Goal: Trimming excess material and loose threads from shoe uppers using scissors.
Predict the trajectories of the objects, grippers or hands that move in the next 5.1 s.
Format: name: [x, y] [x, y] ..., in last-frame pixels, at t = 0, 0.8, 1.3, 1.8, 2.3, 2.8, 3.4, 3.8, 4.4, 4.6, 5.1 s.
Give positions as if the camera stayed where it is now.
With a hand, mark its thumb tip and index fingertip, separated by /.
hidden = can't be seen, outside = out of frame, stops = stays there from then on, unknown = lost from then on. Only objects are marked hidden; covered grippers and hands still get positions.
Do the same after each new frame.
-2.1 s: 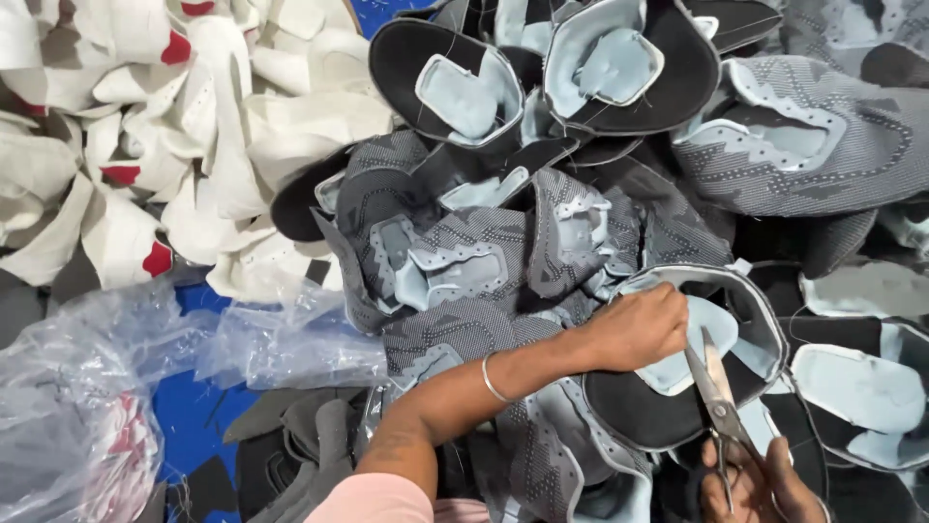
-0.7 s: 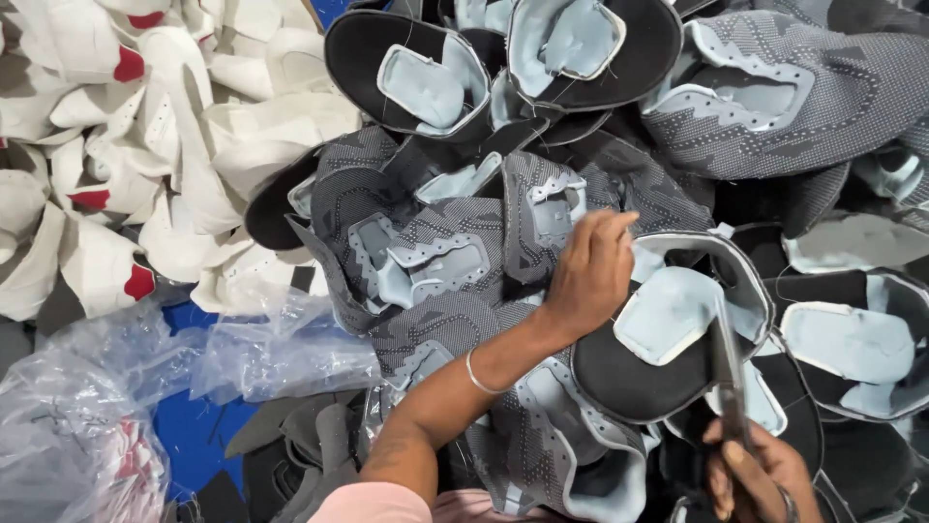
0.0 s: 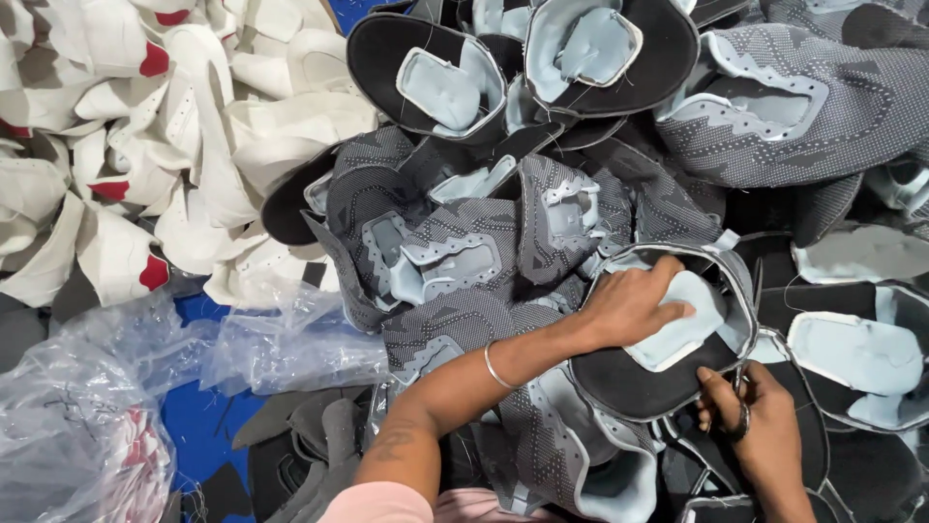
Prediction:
metal scissors with black handles: [742, 375] [778, 353] [772, 344] [768, 393] [717, 431] [715, 425] [703, 413] [688, 440] [665, 407] [661, 413] [672, 415]
grey knit shoe upper with light blue tongue: [665, 331] [676, 331] [662, 331] [662, 311] [673, 337] [669, 336] [669, 331] [678, 328] [675, 325] [667, 318] [667, 317]
left hand: [692, 310]/[671, 273] [671, 248]/[670, 239] [677, 342]/[671, 327] [650, 263]/[648, 260] [661, 283]/[647, 277] [667, 339]/[667, 331] [658, 285]/[656, 286] [619, 324]/[617, 317] [617, 323]/[618, 319] [611, 315]/[611, 311] [604, 310]/[605, 310]
right hand: [704, 375]/[710, 391] [715, 375]/[729, 366] [712, 370]/[725, 370] [750, 425]/[730, 408] [743, 456]/[682, 452] [778, 459]/[689, 468] [732, 443]/[683, 449] [742, 464]/[671, 483] [727, 427]/[654, 449] [729, 433]/[649, 455] [717, 450]/[660, 455]

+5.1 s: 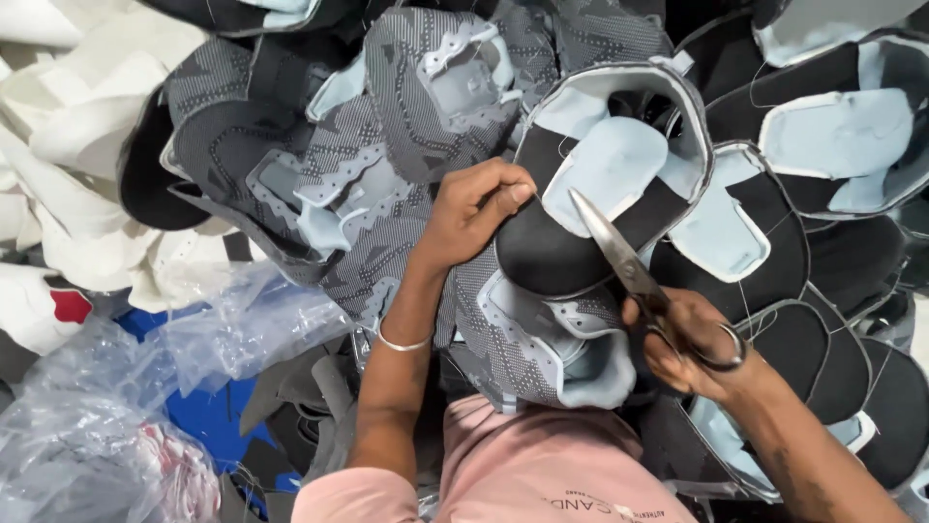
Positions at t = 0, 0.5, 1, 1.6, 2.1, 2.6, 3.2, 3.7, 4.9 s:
metal scissors with black handles: [636, 279] [668, 287] [643, 283] [715, 289] [803, 249] [840, 175] [804, 189] [885, 156] [745, 231]
grey knit shoe upper with light blue tongue: [605, 177] [620, 182] [616, 178] [599, 189] [605, 191] [652, 210] [611, 210] [607, 212] [625, 224]
left hand: [532, 193]/[533, 191] [587, 233]/[583, 228] [582, 224]/[574, 215] [614, 278]/[604, 193] [530, 181]/[541, 129] [592, 266]/[614, 215] [559, 200]/[578, 169] [579, 181]/[594, 171] [606, 174]/[613, 140]
right hand: [687, 305]/[631, 320] [734, 303]/[660, 336] [685, 308]/[644, 332] [696, 347]/[688, 328] [742, 313]/[742, 276] [743, 244]/[754, 161] [722, 235]/[759, 204] [745, 248]/[790, 188] [768, 266]/[777, 208]

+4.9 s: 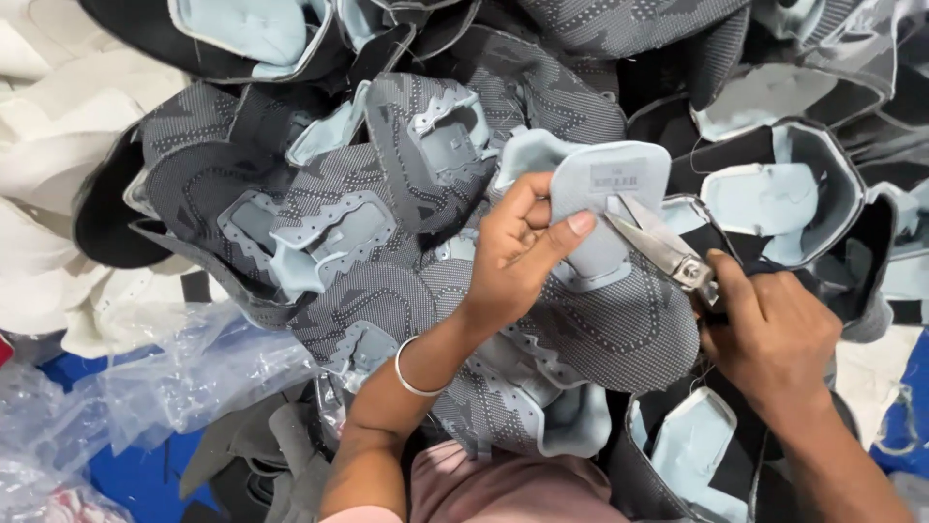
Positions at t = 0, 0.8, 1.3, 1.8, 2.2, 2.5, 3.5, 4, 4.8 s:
metal scissors with black handles: [694, 273] [700, 256] [723, 267] [740, 263] [736, 262] [719, 264] [698, 269] [710, 253] [740, 206]
grey knit shoe upper with light blue tongue: [598, 264] [584, 266] [574, 265] [575, 264] [575, 264] [577, 269] [577, 264] [589, 261] [597, 255]
left hand: [581, 219]/[586, 190] [580, 231]/[590, 197] [568, 219]/[580, 180] [568, 220]/[582, 184] [572, 223]/[584, 187] [572, 227]/[589, 190] [569, 217]/[586, 187] [565, 213]/[584, 189] [564, 212]/[552, 176]
right hand: [714, 304]/[720, 254] [718, 295]/[724, 260] [752, 297]/[765, 252] [791, 297]/[794, 248] [779, 281]/[782, 238] [749, 270]/[755, 232] [748, 286]/[738, 238] [740, 298]/[744, 253] [663, 283]/[689, 262]

